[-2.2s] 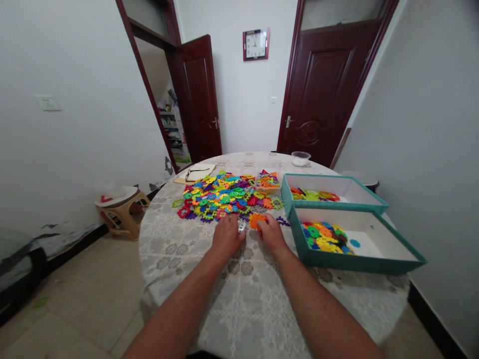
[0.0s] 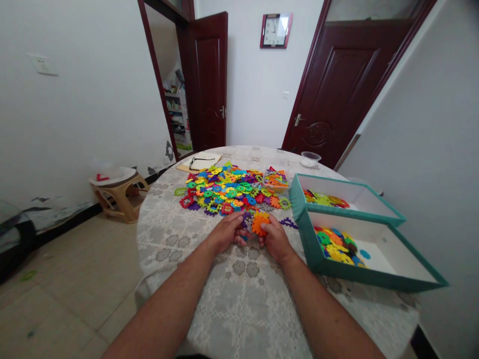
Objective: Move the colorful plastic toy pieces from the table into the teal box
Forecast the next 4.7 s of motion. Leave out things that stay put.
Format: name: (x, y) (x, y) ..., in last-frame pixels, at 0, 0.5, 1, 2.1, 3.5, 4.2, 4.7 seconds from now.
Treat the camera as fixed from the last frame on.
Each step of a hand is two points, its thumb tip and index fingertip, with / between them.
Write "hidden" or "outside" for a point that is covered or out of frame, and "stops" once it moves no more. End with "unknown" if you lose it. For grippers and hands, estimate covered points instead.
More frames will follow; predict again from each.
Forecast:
orange plastic toy piece stack: (260, 223) (257, 223) (282, 202) hidden hidden hidden hidden
pile of colorful plastic toy pieces: (225, 190) (225, 190) (225, 190) (225, 190) (229, 194) (234, 198) (242, 202)
left hand: (244, 218)/(247, 212) (246, 215)/(249, 206) (243, 211)/(250, 215) (243, 212)/(252, 220) (202, 188)/(199, 184) (220, 208)/(217, 200) (240, 227)/(234, 215)
right hand: (260, 225)/(260, 221) (257, 225)/(256, 220) (280, 207)/(282, 204) (265, 218)/(261, 211) (244, 238)/(243, 235) (239, 243)/(240, 228) (260, 227)/(261, 225)

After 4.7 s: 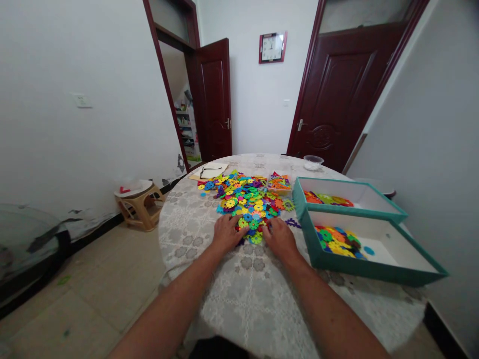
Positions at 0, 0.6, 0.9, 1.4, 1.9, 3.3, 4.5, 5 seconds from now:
green plastic gear pieces: hidden hidden hidden (268, 235) (266, 244) (287, 214) hidden hidden
left hand: (247, 228)/(241, 217) (259, 232)/(258, 222) (249, 228)/(252, 225) (256, 247)/(258, 230) (252, 236)/(254, 225) (248, 234)/(250, 235) (237, 224)/(239, 220) (245, 236)/(245, 226)
right hand: (265, 226)/(266, 226) (278, 224)/(272, 218) (278, 223)/(271, 220) (268, 237)/(268, 235) (266, 240)/(271, 247) (286, 216)/(283, 208) (297, 214)/(293, 209) (275, 226)/(272, 219)

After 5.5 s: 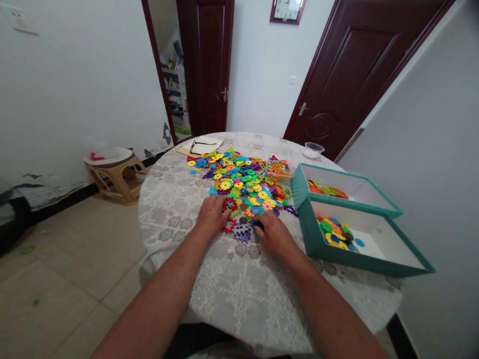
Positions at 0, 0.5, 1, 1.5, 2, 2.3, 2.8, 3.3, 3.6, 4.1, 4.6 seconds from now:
dark plastic gear pieces: (257, 224) (256, 224) (255, 223) (257, 221) (310, 199) hidden hidden hidden hidden hidden hidden
red square toy piece: (230, 205) (232, 207) (234, 209) (233, 205) (230, 202) (231, 200) (242, 210) (246, 213) (243, 213) (251, 216) (260, 213)
left hand: (229, 210)/(229, 199) (226, 211)/(234, 199) (228, 211)/(236, 202) (229, 207)/(231, 202) (231, 205)/(229, 200) (231, 204)/(229, 199) (240, 210)/(239, 205) (242, 211)/(238, 208) (241, 210)/(241, 200) (244, 214)/(247, 208) (229, 232)/(226, 218)
right hand: (257, 226)/(253, 223) (258, 225)/(251, 216) (258, 225)/(252, 220) (259, 219)/(254, 219) (309, 200)/(306, 197) (329, 204)/(329, 197) (245, 218)/(244, 211) (254, 213)/(254, 209) (254, 213)/(255, 208) (250, 219)/(249, 212) (258, 212)/(258, 209)

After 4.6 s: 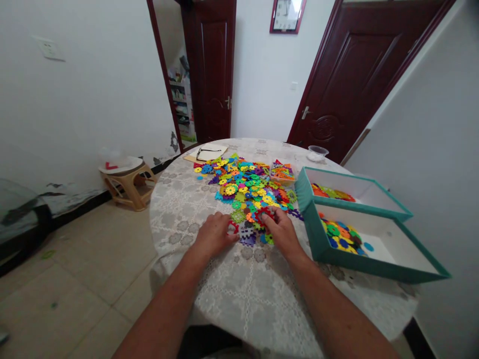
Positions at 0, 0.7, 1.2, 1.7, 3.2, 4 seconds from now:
red square toy piece: (265, 216) (256, 223) (265, 217) (324, 184) hidden hidden
red square toy piece: (233, 228) (247, 225) (261, 218) (322, 186) hidden hidden
left hand: (235, 235)/(232, 222) (248, 217)/(251, 207) (239, 206)/(240, 200) (237, 219)/(237, 213) (237, 216)/(241, 215) (238, 217)/(246, 214)
right hand: (263, 216)/(263, 213) (254, 224)/(251, 221) (266, 219)/(262, 209) (325, 182)/(334, 176) (252, 238)/(249, 235) (259, 224)/(256, 222)

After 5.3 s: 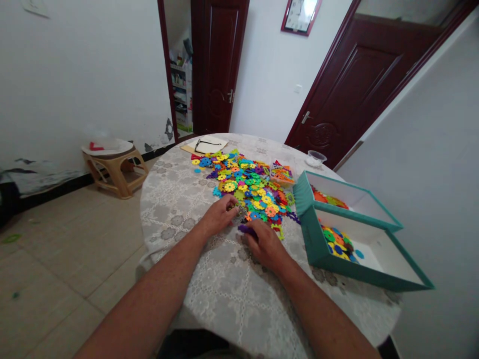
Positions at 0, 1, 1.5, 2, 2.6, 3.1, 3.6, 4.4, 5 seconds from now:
stack of purple, gray and green toy pieces: (246, 229) (240, 221) (247, 227) (246, 229) (244, 229) (245, 230) (244, 230) (245, 229) (258, 224)
left hand: (242, 210)/(240, 207) (239, 225)/(243, 217) (241, 233)/(247, 224) (243, 236)/(243, 228) (240, 235)/(248, 222) (240, 238)/(247, 227) (241, 238)/(248, 228) (241, 236)/(247, 223) (249, 231)/(246, 227)
right hand: (248, 235)/(244, 231) (280, 227)/(282, 225) (273, 226)/(271, 224) (270, 219)/(269, 217) (258, 232)/(251, 229) (263, 232)/(261, 232) (276, 217)/(274, 219) (246, 238)/(244, 220) (261, 229)/(259, 220)

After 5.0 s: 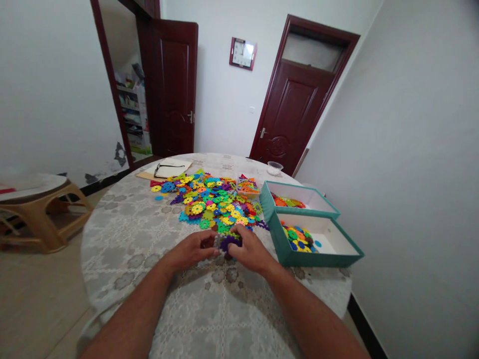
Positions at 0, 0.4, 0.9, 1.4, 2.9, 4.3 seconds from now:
stack of purple, gray and green toy pieces: (231, 242) (281, 201) hidden hidden hidden hidden
right hand: (233, 247)/(230, 239) (279, 203)/(281, 197) (268, 213)/(266, 209) (247, 243)/(248, 242) (233, 249)/(231, 247) (251, 230)/(252, 238)

